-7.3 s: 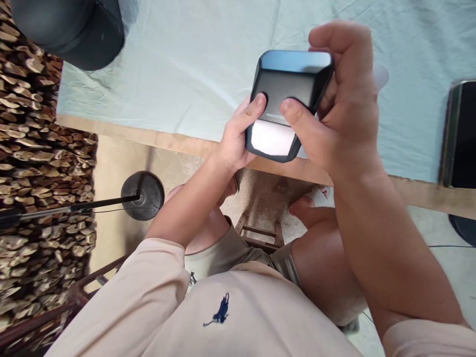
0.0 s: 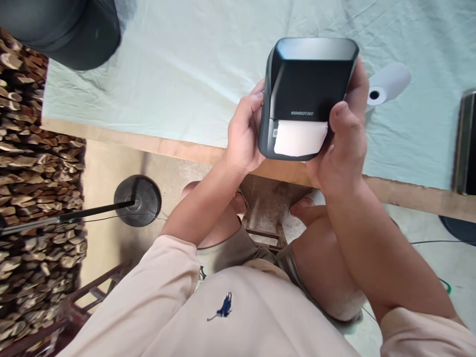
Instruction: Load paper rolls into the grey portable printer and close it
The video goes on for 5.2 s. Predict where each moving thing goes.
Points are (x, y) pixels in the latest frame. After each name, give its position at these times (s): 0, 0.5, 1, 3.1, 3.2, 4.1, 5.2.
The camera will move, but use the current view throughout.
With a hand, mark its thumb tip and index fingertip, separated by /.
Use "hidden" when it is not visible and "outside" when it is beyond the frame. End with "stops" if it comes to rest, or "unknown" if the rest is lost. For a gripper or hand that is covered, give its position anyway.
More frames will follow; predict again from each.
grey portable printer: (306, 99) (299, 111) (300, 108) (303, 106) (303, 104) (302, 108) (301, 110)
white paper roll with narrow core: (387, 87) (387, 87) hidden hidden (401, 73) (316, 97) (334, 88)
white paper roll with wide core: (300, 138) (293, 142) (306, 110) hidden hidden (453, 88) (453, 88)
left hand: (263, 90)/(265, 109) (247, 91)/(267, 103) (276, 88)/(288, 93) (272, 90)/(286, 98) (273, 90)/(287, 98) (283, 95)/(296, 93) (282, 93)/(293, 97)
right hand: (334, 109)/(336, 53) (304, 130)/(345, 41) (340, 73)/(335, 75) unknown

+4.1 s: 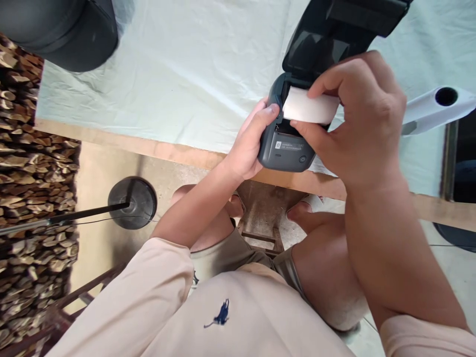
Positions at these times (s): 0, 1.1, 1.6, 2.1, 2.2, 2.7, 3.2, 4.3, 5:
grey portable printer: (296, 117) (295, 118) (293, 119) (296, 114) (300, 115) (306, 119) (300, 123) (305, 123) (304, 126)
white paper roll with narrow core: (310, 106) (327, 99) (307, 113) (297, 121) (300, 125) (304, 147) (289, 155) (306, 123) (314, 131)
left hand: (278, 104)/(291, 102) (277, 102)/(288, 105) (277, 101)/(286, 103) (288, 123)/(290, 102) (289, 131)/(287, 92) (302, 128)/(282, 73) (287, 100)/(296, 106) (285, 104)/(309, 112) (294, 114)/(311, 108)
right hand: (300, 115)/(310, 106) (325, 120)/(344, 108) (318, 123)/(318, 119) (315, 131)/(321, 119) (341, 103)/(377, 52) (368, 87)/(344, 74) (305, 137)/(325, 79) (339, 92)/(340, 92) (315, 142)/(312, 103)

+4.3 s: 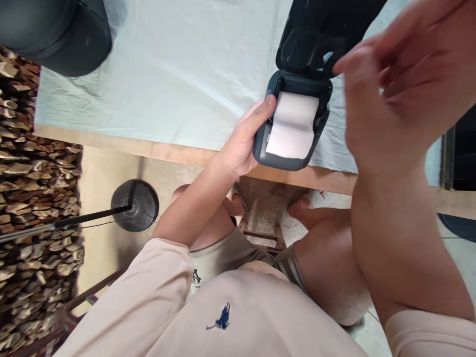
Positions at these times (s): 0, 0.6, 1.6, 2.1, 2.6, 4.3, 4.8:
grey portable printer: (296, 114) (295, 118) (294, 108) (295, 109) (296, 108) (300, 107) (294, 124)
white paper roll with narrow core: (296, 114) (306, 123) (372, 108) stops
white paper roll with wide core: (427, 83) (427, 83) (427, 83) (422, 80) hidden (300, 129) (281, 167)
left hand: (275, 96)/(300, 103) (284, 106)/(301, 99) (272, 91)/(302, 91) (274, 89)/(302, 91) (277, 91)/(301, 92) (291, 137)/(287, 79) (267, 110)/(281, 97)
right hand: (326, 79)/(328, 79) (308, 134)/(303, 94) (383, 96)/(449, 41) (387, 110)/(452, 48) (331, 115)/(376, 53) (354, 67)/outside (296, 139)/(342, 72)

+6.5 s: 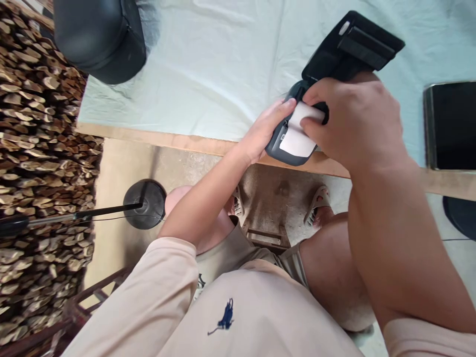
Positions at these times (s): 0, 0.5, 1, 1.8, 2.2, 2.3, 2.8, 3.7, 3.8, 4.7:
grey portable printer: (299, 114) (298, 112) (292, 107) (294, 107) (295, 108) (296, 112) (298, 112) (299, 106) (300, 105) (291, 113)
white paper roll with narrow core: (345, 89) (345, 89) (345, 89) (358, 70) (335, 75) (324, 77) (309, 106) (299, 116) (298, 117) (287, 130)
white paper roll with wide core: (303, 124) (338, 85) (430, 56) hidden hidden hidden (401, 96) stops
left hand: (296, 94)/(299, 109) (285, 91)/(299, 107) (269, 88)/(296, 97) (273, 90)/(299, 99) (276, 90)/(303, 102) (281, 91)/(301, 106) (286, 95)/(293, 111) (287, 129)/(295, 91) (288, 131)/(292, 93) (266, 92)/(291, 87)
right hand: (306, 124)/(304, 105) (345, 97)/(356, 58) (403, 82)/(437, 37) (354, 72)/(378, 34) unknown

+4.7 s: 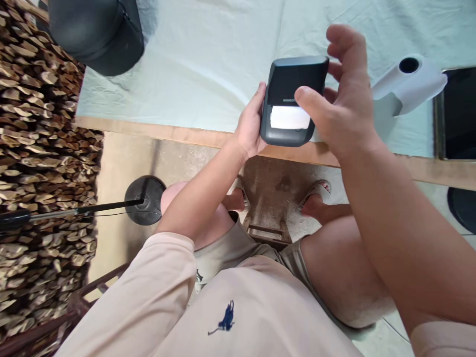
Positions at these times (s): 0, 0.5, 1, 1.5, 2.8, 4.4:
grey portable printer: (293, 101) (296, 99) (300, 99) (303, 101) (297, 92) (299, 94)
white paper roll with narrow core: (289, 117) (291, 113) (303, 99) (317, 96) (371, 47) (343, 92)
left hand: (267, 79)/(294, 74) (268, 79)/(293, 84) (290, 82)/(309, 93) (298, 88)/(306, 99) (281, 77)/(304, 89) (286, 78)/(307, 81)
right hand: (302, 103)/(323, 38) (308, 101)/(327, 41) (326, 83)/(317, 71) (335, 95)/(334, 56) (354, 72)/(376, 44) unknown

